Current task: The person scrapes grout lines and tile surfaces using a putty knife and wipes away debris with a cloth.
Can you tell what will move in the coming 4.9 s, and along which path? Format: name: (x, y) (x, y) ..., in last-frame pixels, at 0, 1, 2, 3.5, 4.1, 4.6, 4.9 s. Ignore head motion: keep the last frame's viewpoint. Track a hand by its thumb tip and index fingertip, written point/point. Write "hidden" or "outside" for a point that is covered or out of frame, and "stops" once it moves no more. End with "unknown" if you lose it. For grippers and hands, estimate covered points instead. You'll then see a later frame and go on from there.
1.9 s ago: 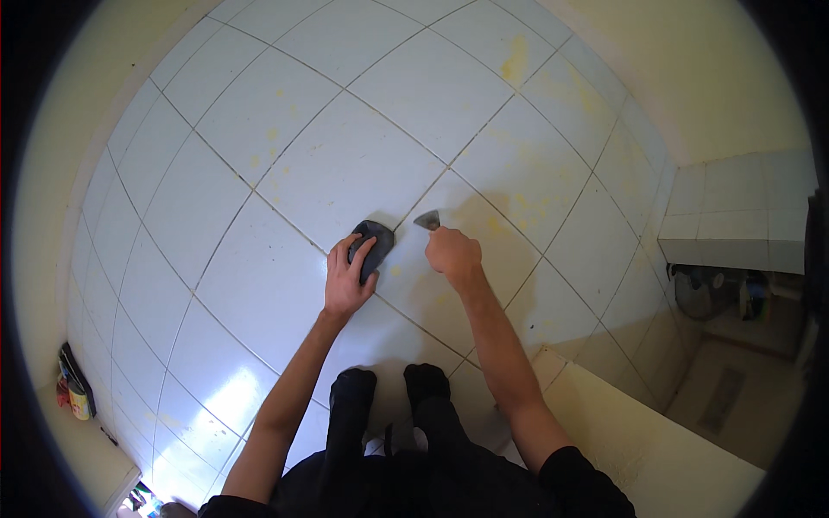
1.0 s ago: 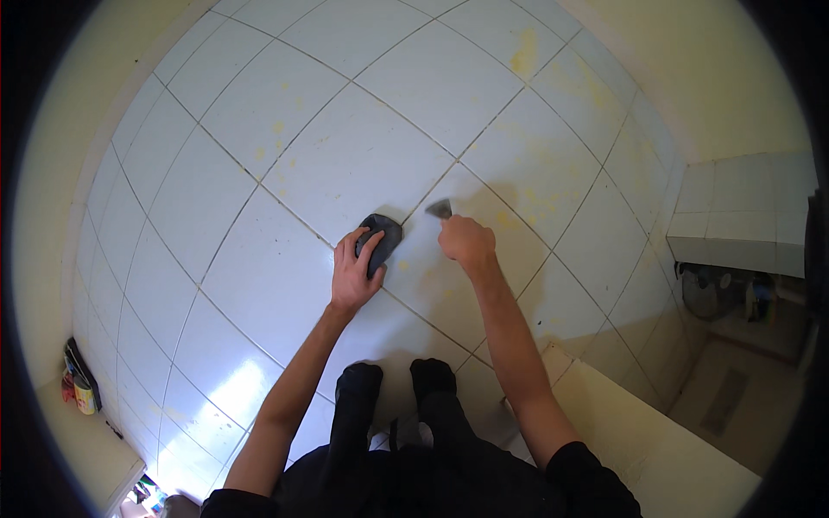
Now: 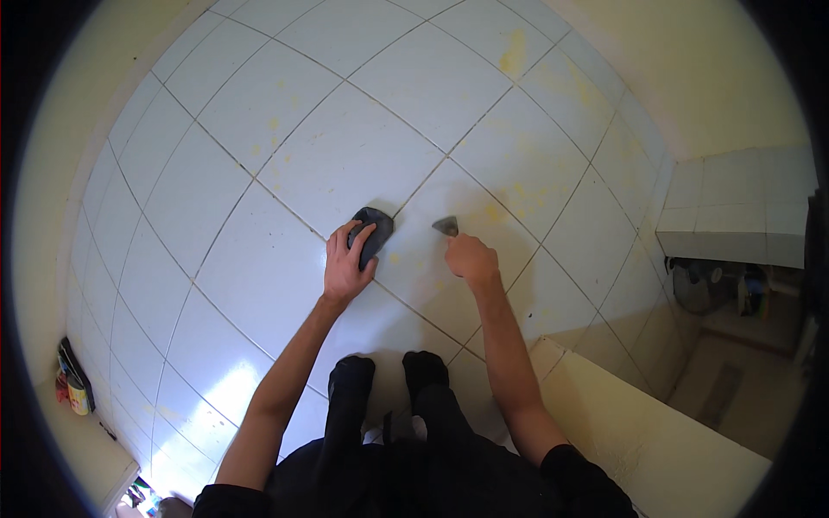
metal putty knife: (449, 229) (453, 229) (454, 210) (447, 204) (463, 213) (467, 218) (473, 230)
right hand: (452, 247)/(455, 254) (454, 238)/(460, 253) (455, 227)/(456, 237) (445, 219)/(449, 233) (464, 228)/(466, 235) (468, 224)/(473, 237) (471, 246)/(473, 257)

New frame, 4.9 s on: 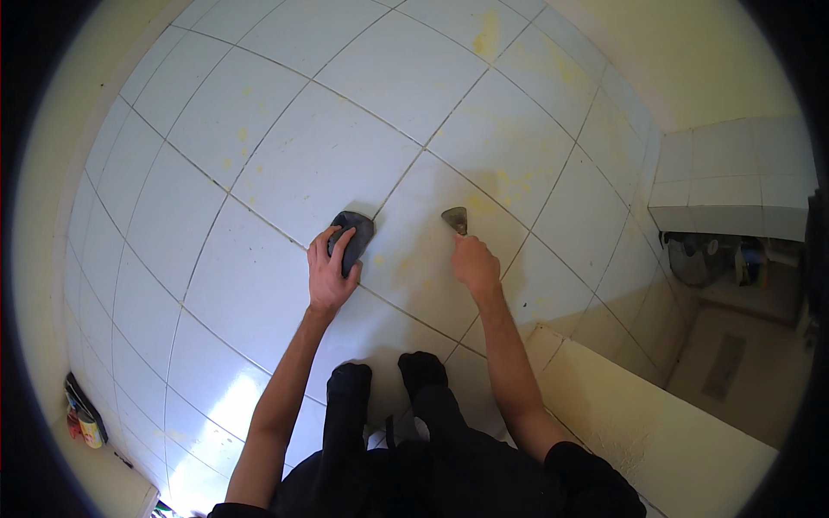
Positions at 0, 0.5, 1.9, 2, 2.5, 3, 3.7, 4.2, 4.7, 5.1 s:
metal putty knife: (457, 223) (461, 222) (440, 236) (439, 254) (428, 249) (412, 228) (400, 246) (403, 258) (399, 240) (393, 234)
right hand: (457, 240)/(460, 250) (460, 234)/(463, 246) (440, 248)/(445, 266) (441, 264)/(449, 278) (430, 264)/(439, 277) (418, 249)/(422, 256) (405, 274)/(409, 277) (407, 272)/(417, 284) (412, 262)/(412, 263) (400, 255)/(407, 263)

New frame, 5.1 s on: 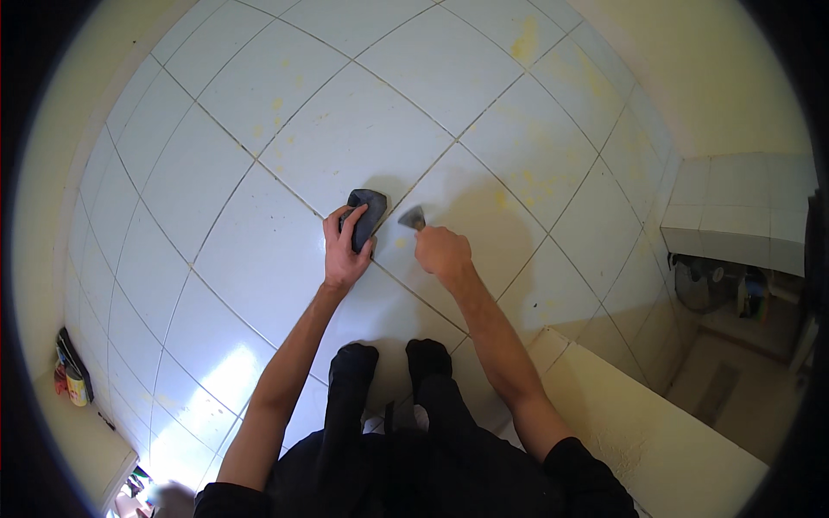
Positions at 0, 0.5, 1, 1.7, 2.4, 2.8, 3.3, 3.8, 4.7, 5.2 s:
metal putty knife: (416, 221) (417, 236) (448, 269) (432, 256) (444, 256) (448, 269) (442, 261) (449, 258) stops
left hand: (367, 241)/(363, 206) (385, 257)/(376, 259) (408, 221)/(426, 203) (397, 220)/(422, 196) (399, 209)/(427, 185) (422, 215)/(436, 180) (433, 234)/(436, 176) (416, 215)/(417, 210) (415, 220)/(425, 213) (418, 217)/(418, 212)
right hand: (421, 243)/(426, 251) (417, 253)/(426, 264) (453, 289)/(460, 284) (438, 275)/(443, 261) (449, 280)/(456, 265) (449, 288)/(455, 297) (444, 275)/(448, 292) (453, 271)/(456, 290) (455, 268)/(462, 284) (453, 264)/(463, 284)

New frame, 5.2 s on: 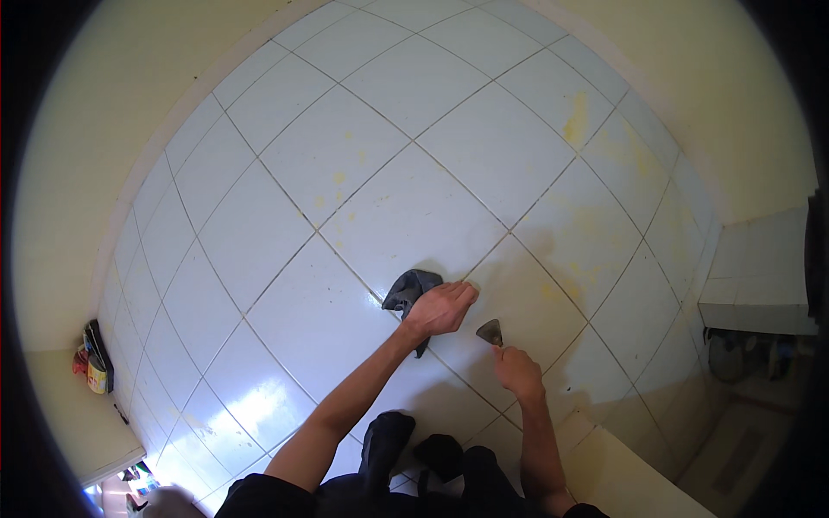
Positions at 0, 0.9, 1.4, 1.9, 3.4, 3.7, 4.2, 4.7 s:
right hand: (496, 346)/(503, 364) (491, 346)/(496, 359) (506, 337)/(508, 341) (498, 340)/(500, 346) (497, 362)/(505, 372) (493, 361)/(502, 374) (497, 366)/(506, 380) (503, 362)/(510, 376)

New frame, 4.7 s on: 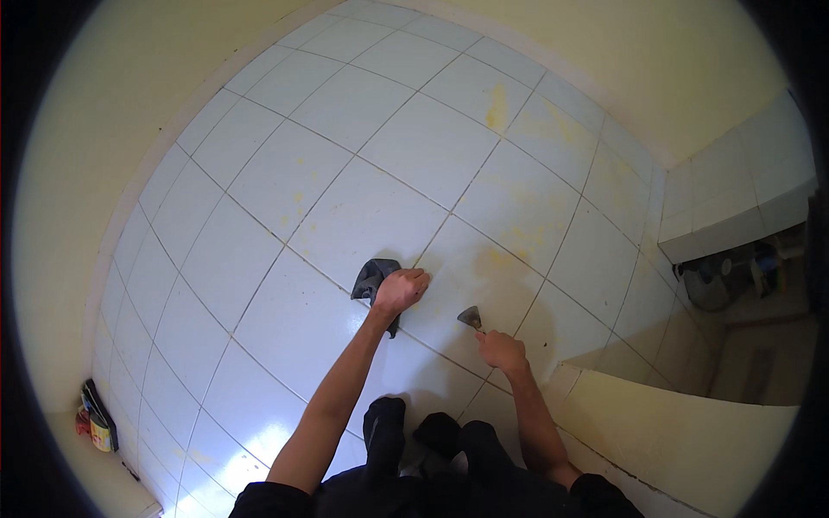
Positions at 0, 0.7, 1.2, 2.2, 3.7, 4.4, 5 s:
metal putty knife: (474, 321) (473, 323) (473, 316) (478, 324) (423, 329) (423, 320) (421, 310)
left hand: (425, 283)/(423, 282) (419, 280)/(438, 254) (417, 280)/(439, 257) (397, 322)/(392, 284) (382, 311)/(385, 282) stops
right hand: (475, 334)/(486, 348) (476, 337)/(486, 354) (477, 333)/(486, 347) (491, 343)/(494, 347) (431, 346)/(432, 350) (427, 334)/(431, 343) (427, 328)/(432, 338)

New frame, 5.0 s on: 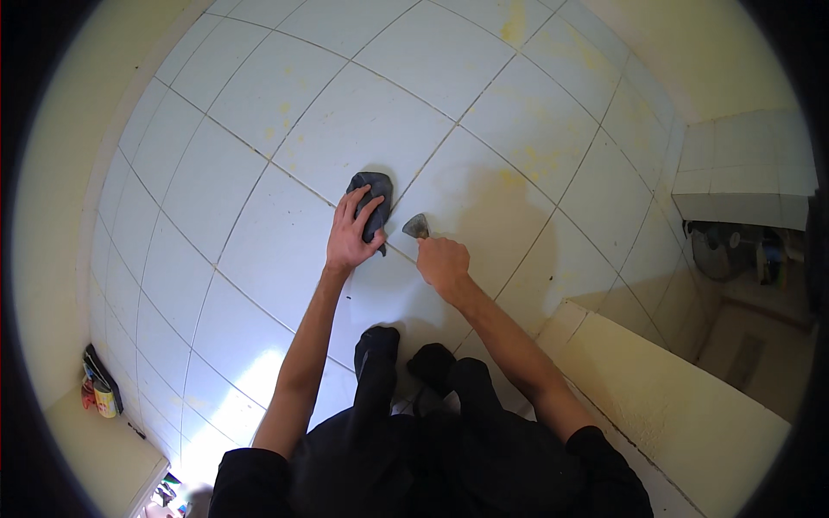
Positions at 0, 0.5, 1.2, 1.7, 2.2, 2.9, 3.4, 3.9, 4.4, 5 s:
metal putty knife: (418, 229) (423, 234) (426, 242) (418, 234) (421, 230) (428, 232) (431, 231) (429, 242) stops
right hand: (424, 249)/(429, 261) (427, 250)/(430, 261) (429, 255)/(434, 267) (419, 250)/(427, 266) (426, 251)/(434, 268) (433, 251)/(440, 264) (429, 239)/(439, 257) (430, 253)/(440, 269) stops

